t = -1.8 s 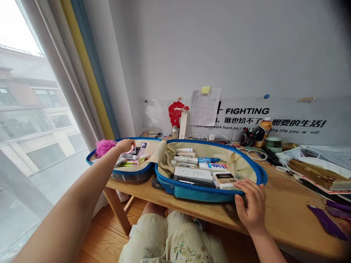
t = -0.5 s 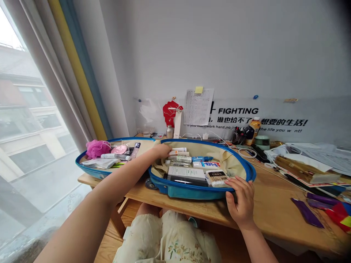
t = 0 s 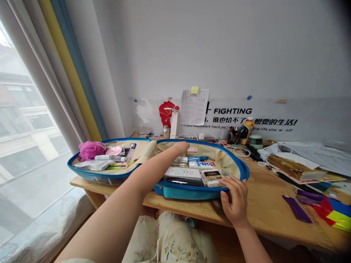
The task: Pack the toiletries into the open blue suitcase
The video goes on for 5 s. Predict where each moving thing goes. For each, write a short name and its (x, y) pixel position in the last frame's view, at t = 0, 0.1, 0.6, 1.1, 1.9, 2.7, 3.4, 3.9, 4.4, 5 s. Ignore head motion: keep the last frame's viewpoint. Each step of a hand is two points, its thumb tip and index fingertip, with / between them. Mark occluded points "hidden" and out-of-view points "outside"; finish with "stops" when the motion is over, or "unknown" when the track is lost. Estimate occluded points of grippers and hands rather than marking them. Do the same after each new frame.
small silver-capped bottle: (119, 159) (119, 159) (119, 159) (119, 158) (168, 160) hidden hidden hidden hidden hidden
small white tube: (103, 157) (103, 157) (103, 157) (103, 157) (103, 157) hidden hidden (170, 155) stops
left hand: (188, 153)/(187, 149) (192, 154)/(190, 150) (187, 146)/(188, 144) (114, 160)/(119, 155) (166, 164)/(168, 159) (129, 143)/(135, 139) (112, 147)/(114, 145) (167, 157)/(168, 154) (170, 157)/(170, 154) (132, 150)/(134, 150)

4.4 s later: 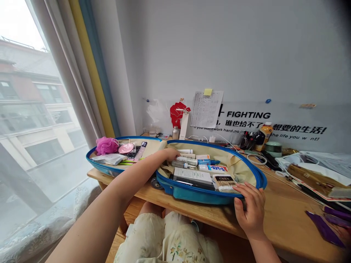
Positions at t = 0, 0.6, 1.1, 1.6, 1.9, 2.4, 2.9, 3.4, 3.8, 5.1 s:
small dark purple bottle: (136, 150) hidden hidden hidden hidden (197, 163) (198, 165) (197, 164) (193, 163) hidden
left hand: (179, 158)/(180, 155) (143, 148)/(145, 149) (146, 161)/(139, 164) (151, 157)/(149, 154) (157, 151)/(155, 148) (196, 167)/(194, 163) (196, 169)/(195, 166) (195, 166)/(198, 163) (191, 154)/(196, 152) (160, 143)/(161, 142)

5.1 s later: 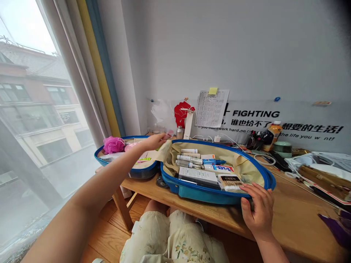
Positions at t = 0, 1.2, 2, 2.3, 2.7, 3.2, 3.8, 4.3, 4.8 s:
green and pink tube: (144, 159) (144, 159) (182, 143) (194, 165) stops
slim lime green stick: (132, 162) (132, 162) (132, 162) (132, 162) (132, 162) (134, 160) (137, 158) (195, 164) (189, 166)
left hand: (165, 142)/(166, 142) (138, 160)/(141, 158) (175, 146)/(175, 144) (189, 165)/(189, 163) (186, 149)/(188, 148) (135, 162)/(136, 160) (142, 154)/(140, 152) (188, 162)/(190, 159) (190, 162)/(194, 158)

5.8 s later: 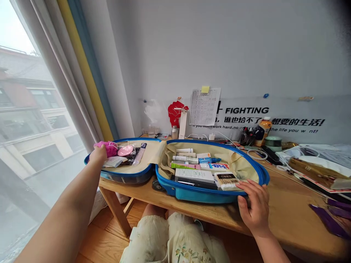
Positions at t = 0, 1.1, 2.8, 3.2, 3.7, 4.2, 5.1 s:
round pink puff: (126, 150) (126, 150) (126, 150) (117, 152) (129, 147) (148, 128) (204, 160)

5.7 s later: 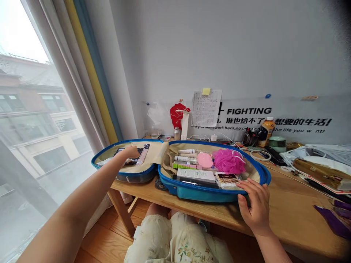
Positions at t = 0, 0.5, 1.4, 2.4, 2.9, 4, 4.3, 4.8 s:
white plastic packet: (106, 161) (109, 161) (192, 134) (208, 163) stops
toothbrush multipack: (134, 156) (134, 156) (134, 156) (134, 156) (129, 154) (193, 161) (192, 163) (189, 164)
left hand: (142, 153)/(140, 150) (128, 160)/(125, 158) (191, 135)/(192, 129) unknown

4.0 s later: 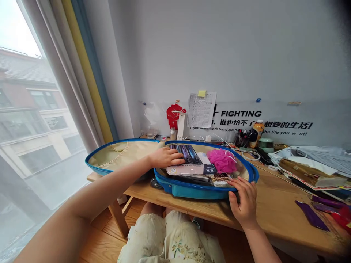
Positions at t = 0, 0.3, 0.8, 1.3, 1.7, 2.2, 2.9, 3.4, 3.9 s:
blue suitcase: (178, 169) (178, 169) (178, 169) (178, 169) (178, 170) (193, 171) (215, 177) (213, 174) (213, 174)
toothbrush multipack: (188, 159) (187, 162) (184, 163) (182, 163) (182, 163) (182, 163) (182, 163) (221, 170) hidden
left hand: (176, 160)/(183, 162) (175, 162)/(183, 165) (167, 161)/(178, 164) (128, 174)/(130, 167) (126, 173)/(127, 174) (142, 175)/(143, 176) (172, 183)/(173, 182) (144, 184)/(147, 172) (135, 174)/(138, 167)
right hand: (231, 191)/(227, 183) (231, 191)/(227, 183) (231, 191)/(227, 183) (229, 191)/(228, 181) (214, 188)/(216, 184) (239, 195)/(244, 191) (249, 164)/(253, 166) (237, 171)/(241, 172) unknown

